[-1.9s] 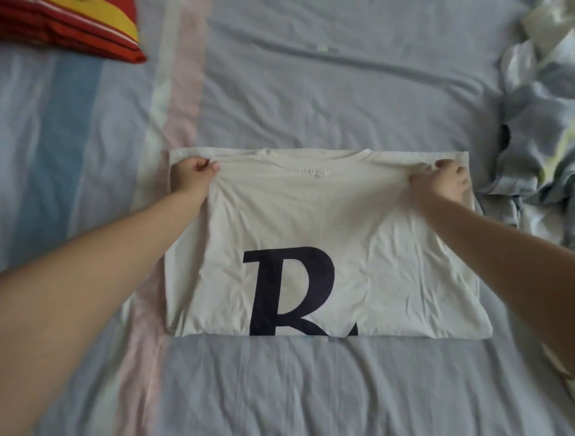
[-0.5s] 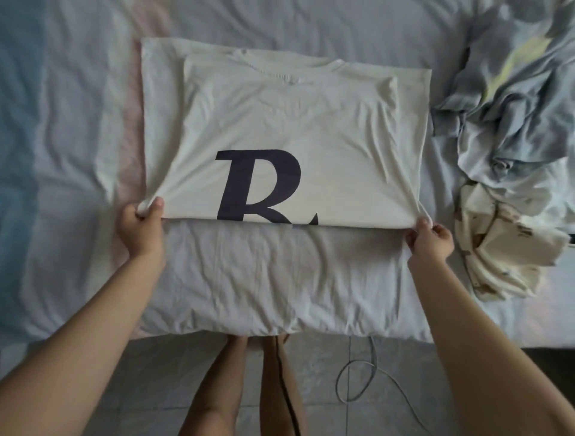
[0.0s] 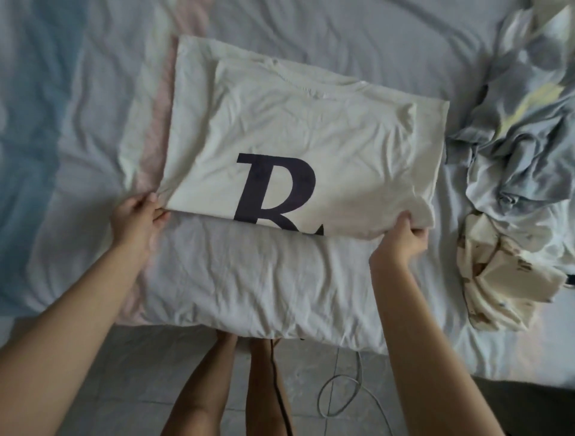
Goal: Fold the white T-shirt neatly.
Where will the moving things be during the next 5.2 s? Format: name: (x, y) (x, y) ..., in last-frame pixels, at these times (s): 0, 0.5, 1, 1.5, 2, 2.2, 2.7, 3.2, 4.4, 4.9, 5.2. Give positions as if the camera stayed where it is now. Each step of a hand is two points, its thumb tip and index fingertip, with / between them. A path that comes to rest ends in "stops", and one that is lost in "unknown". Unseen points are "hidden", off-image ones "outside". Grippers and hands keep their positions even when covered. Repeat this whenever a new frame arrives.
white T-shirt with dark star print: (301, 148) (239, 136) (229, 131) (222, 125) (226, 126) (226, 127) (187, 128) outside (198, 212) (190, 207) (182, 210)
left hand: (153, 197)/(155, 195) (161, 206)/(151, 193) (165, 203)/(154, 199) (152, 187)/(162, 193) (147, 168)/(152, 196) (137, 163)/(145, 190) (61, 95)/(85, 126) outside (128, 271)/(132, 277) (119, 273)/(122, 281) (136, 259)/(121, 242)
right hand: (403, 215)/(409, 208) (184, 211)/(171, 184) (181, 191)/(171, 167) (166, 184)/(159, 161) (188, 189)/(201, 153) (274, 218)/(268, 176) (292, 156)/(275, 140) outside (152, 124)/(157, 112) (138, 99)/(144, 95) (130, 148)/(120, 124)

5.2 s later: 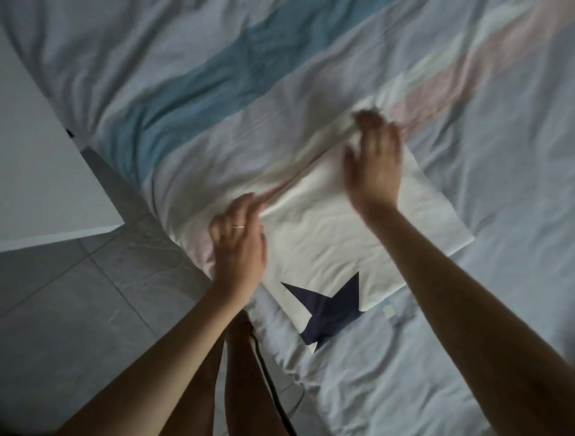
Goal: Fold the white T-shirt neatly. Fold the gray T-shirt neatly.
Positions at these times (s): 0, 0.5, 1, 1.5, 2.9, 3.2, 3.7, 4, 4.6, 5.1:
white T-shirt with dark star print: (337, 229) (338, 223) (330, 221) (339, 208) (433, 48) (337, 100) (325, 103) (320, 78) (312, 81) (307, 84)
left hand: (262, 230)/(262, 204) (284, 237)/(284, 198) (383, 162)/(391, 128) (314, 266)/(337, 231) outside (251, 50)/(241, 55) (232, 70)/(210, 41) (324, 175)/(317, 126) (417, 404)/(459, 320) (418, 403)/(462, 322)
right hand: (348, 144)/(359, 116) (396, 142)/(413, 110) (484, 240)/(516, 223) (356, 289)/(384, 267) (508, 144)/(509, 136) (318, 189)/(316, 188) (286, 206)/(275, 219) (345, 289)/(338, 291) outside outside

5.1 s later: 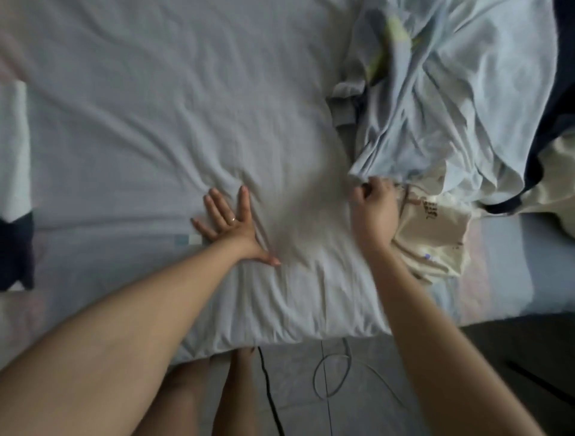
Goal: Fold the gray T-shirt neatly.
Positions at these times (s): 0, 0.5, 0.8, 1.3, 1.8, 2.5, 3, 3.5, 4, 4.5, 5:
gray T-shirt with yellow lettering: (386, 94) (292, 247) hidden hidden hidden hidden hidden hidden hidden hidden hidden
left hand: (284, 263)/(235, 185) (246, 269)/(257, 259) unknown
right hand: (362, 188)/(361, 192) (278, 278)/(268, 271) unknown

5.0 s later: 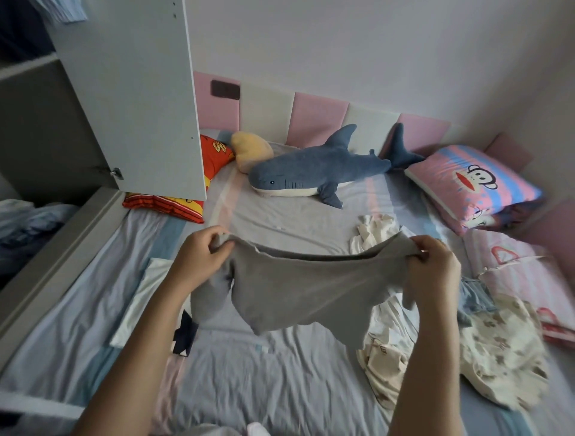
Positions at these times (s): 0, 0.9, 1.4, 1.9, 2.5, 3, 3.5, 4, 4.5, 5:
gray T-shirt with yellow lettering: (305, 289) (272, 311) (280, 283) (284, 226) (261, 327) (263, 334) (263, 326) (263, 324) (265, 319) (265, 318)
left hand: (234, 242)/(226, 250) (212, 269)/(218, 245) (223, 231)/(223, 233) (224, 230)/(232, 227) (226, 396)/(225, 389) (236, 294)/(222, 291) (234, 272)/(235, 271) (257, 302)/(257, 281) (256, 325)/(259, 305) (241, 341)/(244, 318)
right hand: (419, 262)/(405, 249) (337, 327)/(346, 315) (358, 262)/(355, 261) (353, 248)/(346, 245) (316, 392)/(310, 394) (299, 301)/(307, 298) (309, 286)/(307, 287) (267, 307)/(266, 293) (257, 327)/(259, 311) (309, 347)/(320, 340)

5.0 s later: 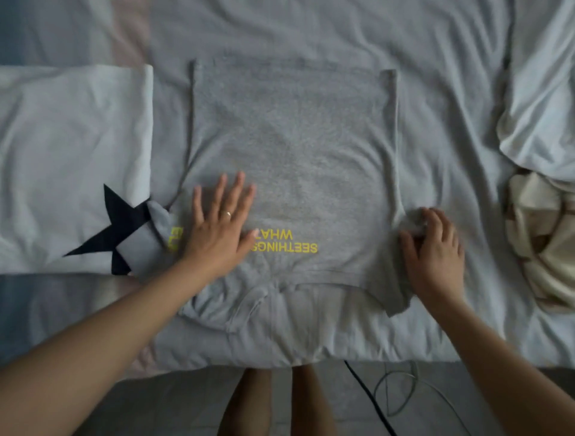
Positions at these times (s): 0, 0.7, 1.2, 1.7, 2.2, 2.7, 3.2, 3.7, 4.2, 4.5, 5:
gray T-shirt with yellow lettering: (295, 180) (288, 194) (287, 192) (288, 188) (290, 192) (292, 189) (284, 190) (271, 180) (263, 185) (269, 183) (282, 176)
left hand: (254, 232)/(248, 186) (399, 264)/(380, 242) (329, 233)/(323, 221) (342, 272)/(329, 230) (339, 271)/(311, 219) (332, 285)/(314, 215) (305, 271)/(291, 217) (170, 271)/(149, 273) (207, 268)/(206, 263) (242, 279)/(230, 276) (198, 228)/(227, 211)
right hand: (403, 231)/(426, 211) (394, 229)/(384, 223) (371, 222)/(383, 216) (374, 218)/(372, 201) (357, 243)/(348, 216) (340, 263)/(365, 196) (301, 264)/(316, 221) (205, 280)/(201, 234) (228, 217)/(202, 240) (259, 215)/(221, 236) (274, 271)/(272, 249)

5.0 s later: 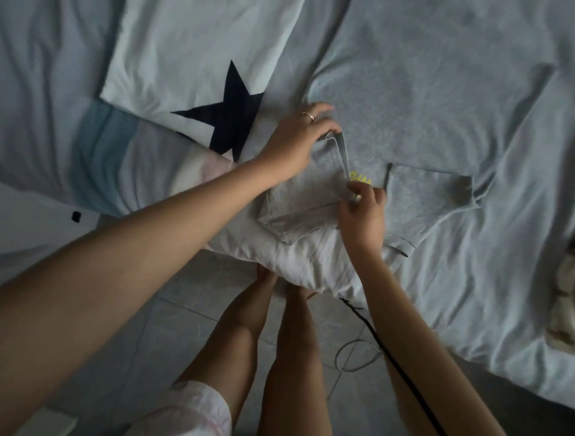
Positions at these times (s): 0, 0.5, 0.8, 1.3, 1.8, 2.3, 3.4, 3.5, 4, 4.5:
gray T-shirt with yellow lettering: (404, 121) (408, 124) (409, 122) (410, 124) (409, 125) (405, 130) (396, 175) (400, 162) (399, 156) (395, 150)
left hand: (308, 135)/(332, 133) (332, 136)/(333, 133) (344, 135)/(344, 133) (338, 139)/(351, 124) (329, 152)/(341, 127) (274, 240)/(302, 207) (313, 140)/(323, 136) (335, 98)/(348, 90) (340, 90)/(339, 86) (345, 82)/(343, 36)
right hand: (345, 204)/(350, 185) (350, 193)/(355, 196) (346, 187)/(353, 194) (355, 192)/(360, 198) (366, 193)/(370, 179) (347, 216)/(370, 176) (465, 224)/(456, 212) (479, 193)/(472, 179) (465, 157)/(474, 147) (454, 164)/(483, 129)

